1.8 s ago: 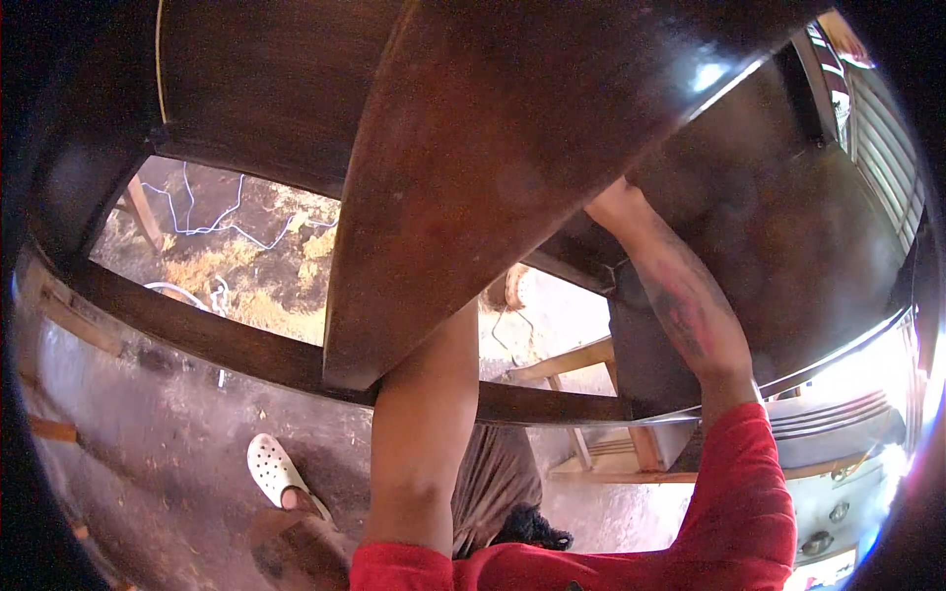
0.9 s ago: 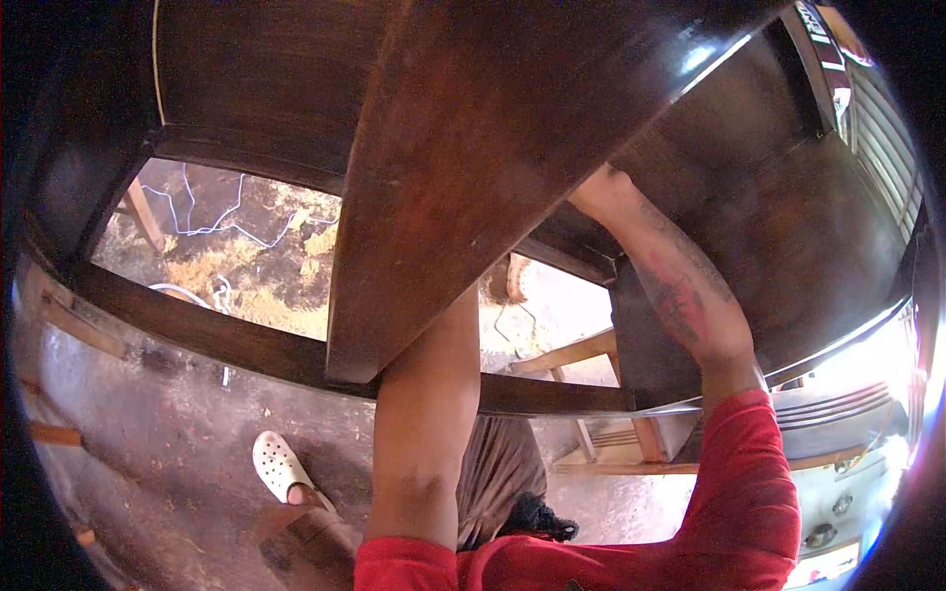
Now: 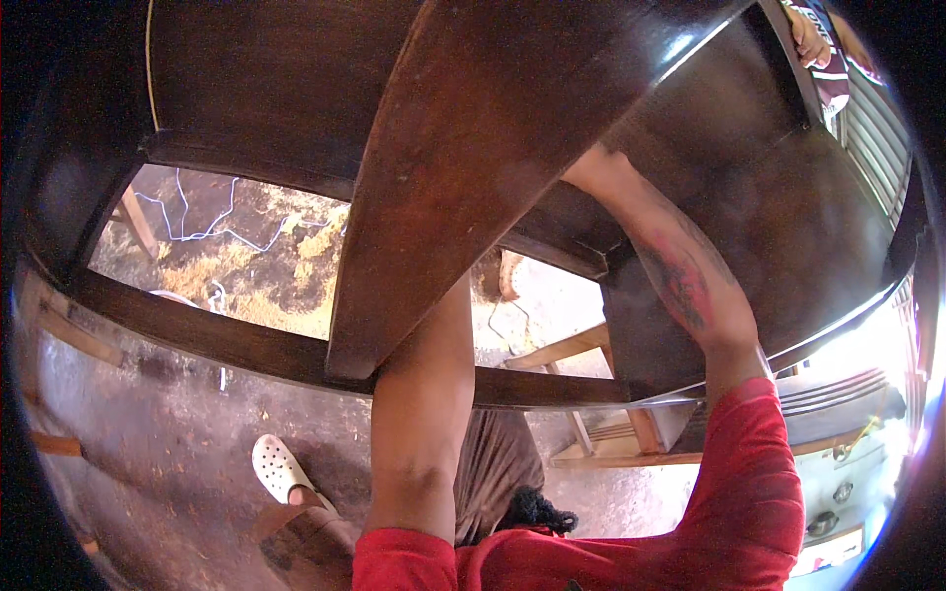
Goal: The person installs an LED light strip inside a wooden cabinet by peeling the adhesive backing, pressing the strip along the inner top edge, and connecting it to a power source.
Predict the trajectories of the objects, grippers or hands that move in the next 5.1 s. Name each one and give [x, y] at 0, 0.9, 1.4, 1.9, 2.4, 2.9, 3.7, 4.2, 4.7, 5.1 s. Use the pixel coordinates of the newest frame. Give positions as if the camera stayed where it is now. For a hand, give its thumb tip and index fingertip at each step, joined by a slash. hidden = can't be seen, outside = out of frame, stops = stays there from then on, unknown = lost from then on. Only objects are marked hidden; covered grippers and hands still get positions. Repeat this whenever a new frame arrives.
yellow LED light strip: hidden hidden hidden [535, 74] hidden hidden hidden hidden hidden [601, 25]
white adhesive backing strip: hidden hidden hidden [476, 133] hidden hidden hidden hidden hidden [544, 93]
left hand: [461, 130]/[467, 119] [445, 131]/[450, 122] [445, 133]/[455, 124] [475, 140]/[476, 128] [464, 137]/[465, 125] [457, 131]/[464, 118] [458, 133]/[459, 122] [462, 131]/[468, 120] [459, 129]/[471, 125] [453, 128]/[466, 142]
right hand: [502, 134]/[510, 121] [486, 126]/[497, 111] [501, 133]/[495, 117] [503, 144]/[505, 129] [494, 138]/[502, 114] [501, 141]/[499, 118] [491, 133]/[499, 109] [505, 132]/[513, 113] [555, 122]/[559, 105] [568, 99]/[575, 82]

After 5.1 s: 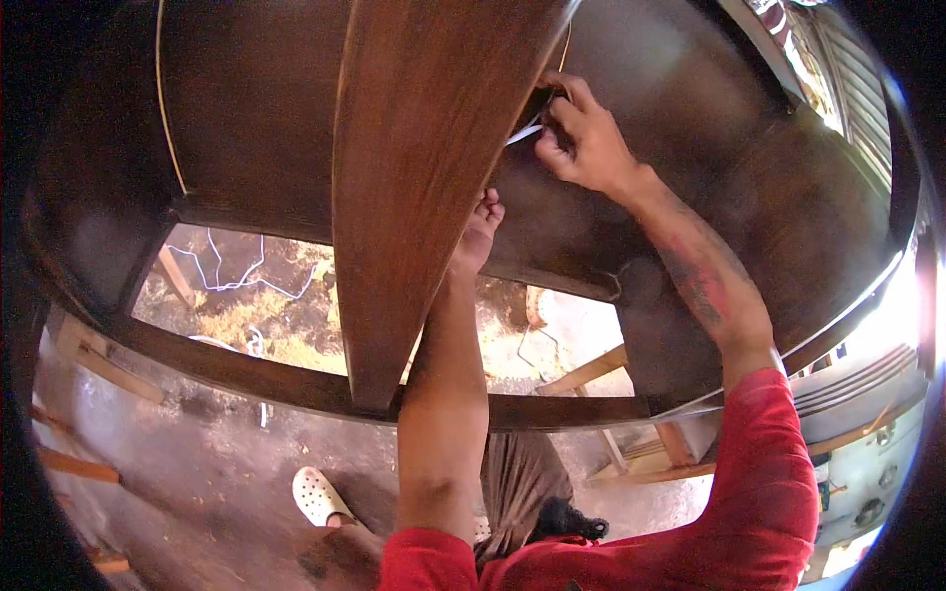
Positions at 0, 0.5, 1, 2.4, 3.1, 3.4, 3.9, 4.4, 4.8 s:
yellow LED light strip: [563, 56] [545, 85] [534, 75] [491, 57] [451, 62] [441, 54] [450, 44] [450, 46] [443, 43]
white adhesive backing strip: [522, 134] [543, 105] [518, 96] [476, 79] [464, 38] [466, 22] [474, 15] [475, 14] [460, 9]
left hand: [450, 176]/[463, 189] [442, 174]/[456, 185] [436, 168]/[450, 185] [468, 102]/[457, 82] [477, 55]/[462, 45] [479, 35]/[465, 24] [485, 25]/[477, 16] [487, 25]/[474, 15] [471, 21]/[464, 9]
right hand: [546, 135]/[550, 117] [653, 59]/[646, 55] [475, 123]/[478, 125] [466, 91]/[464, 91] [429, 211]/[437, 194] [403, 223]/[413, 196] [379, 221]/[417, 180] stops

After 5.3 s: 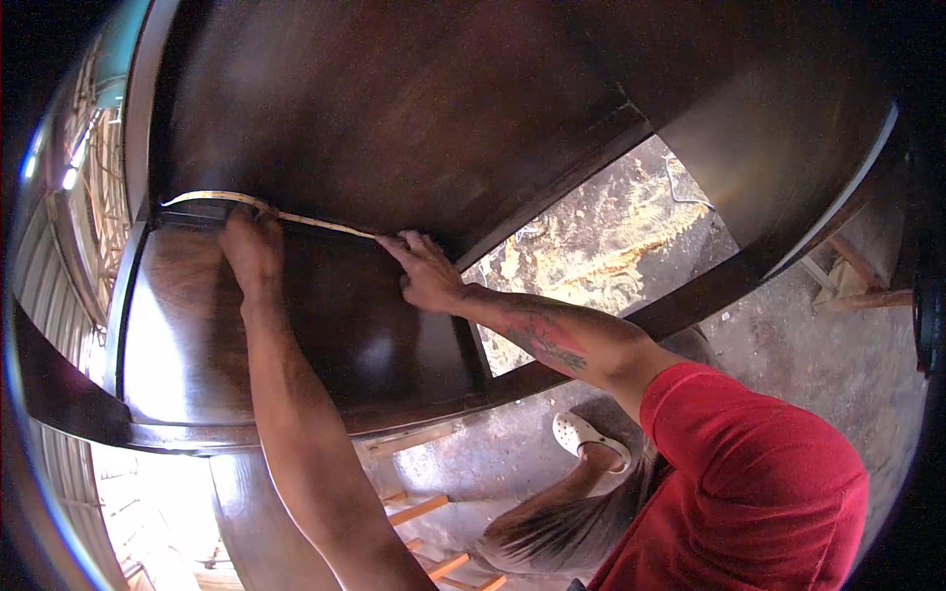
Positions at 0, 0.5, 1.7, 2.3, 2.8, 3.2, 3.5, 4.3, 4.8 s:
right hand: [409, 278]/[385, 236] [395, 270]/[371, 232] [443, 266]/[436, 240] [437, 269]/[419, 235] [403, 281]/[372, 241] [398, 272]/[368, 236] [395, 264]/[370, 230] [373, 269]/[346, 223] [371, 259]/[346, 221]

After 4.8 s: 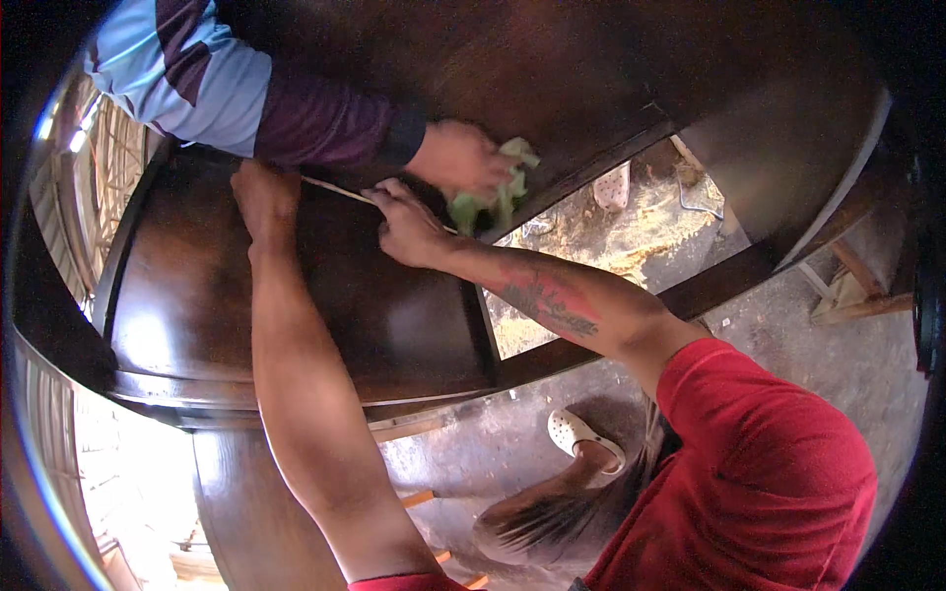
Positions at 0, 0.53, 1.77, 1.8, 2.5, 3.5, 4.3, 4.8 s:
yellow LED light strip: [325, 185] [318, 181] [302, 177] [306, 180] [320, 181] [307, 189] [278, 173] [284, 169]
white adhesive backing strip: hidden hidden [265, 159] [264, 160] hidden [266, 179] [232, 158] [195, 158]
left hand: [281, 165]/[274, 163] [278, 160]/[269, 150] [262, 167]/[257, 154] [264, 166]/[258, 153] [255, 152]/[242, 145] [256, 168]/[246, 176] [203, 155]/[197, 161] [125, 166]/[125, 164]
right hand: [387, 231]/[366, 191] [366, 234]/[342, 189] [358, 225]/[339, 188] [367, 229]/[348, 193] [458, 243]/[457, 232] [430, 245]/[414, 218] [322, 234]/[300, 182] [334, 225]/[308, 180]

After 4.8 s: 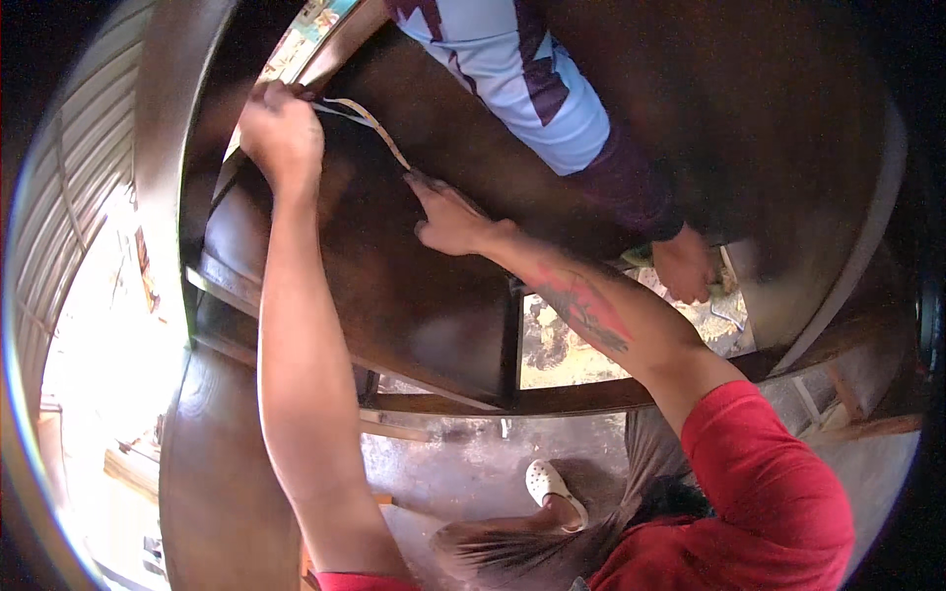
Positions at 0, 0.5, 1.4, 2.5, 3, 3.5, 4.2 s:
yellow LED light strip: [399, 158] [381, 142] [415, 176] [417, 190] [425, 196] [412, 177] [421, 197]
white adhesive backing strip: [340, 114] [328, 109] [349, 123] [354, 104] [363, 103] [355, 98] [349, 102]
left hand: [276, 85]/[273, 84] [286, 108]/[284, 104] [352, 176]/[351, 171] [352, 109]/[354, 106] [363, 103]/[354, 95] [349, 98]/[350, 96] [339, 102]/[340, 103]
right hand: [424, 223]/[414, 177] [376, 155]/[393, 139] [376, 110]/[381, 92] [369, 93]/[369, 89] [372, 94]/[373, 89] [361, 98]/[366, 89] [345, 93]/[359, 83]

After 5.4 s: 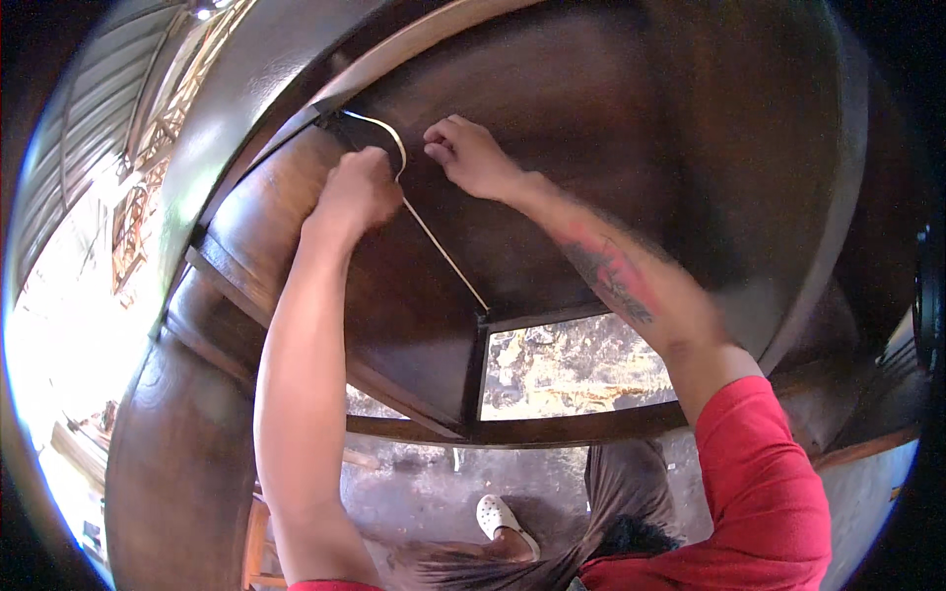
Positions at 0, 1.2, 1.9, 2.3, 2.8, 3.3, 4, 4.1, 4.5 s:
yellow LED light strip: [411, 210] [440, 241] [349, 117] [444, 249] [405, 203] [410, 199] [410, 202] [409, 209] [375, 156]
left hand: [380, 175]/[377, 174] [343, 116]/[345, 124] [354, 120]/[350, 126] [353, 122]/[354, 128] [350, 123]/[349, 130] [354, 117]/[356, 125] [341, 116]/[341, 123] [345, 125]/[348, 136] [348, 120]/[343, 125]
right hand: [430, 151]/[430, 141] [386, 152]/[378, 136] [372, 151]/[370, 139] [374, 145]/[369, 130] [364, 138]/[352, 122] [372, 130]/[354, 110] [377, 134]/[351, 110] [389, 143]/[368, 113] [396, 211]/[388, 161]

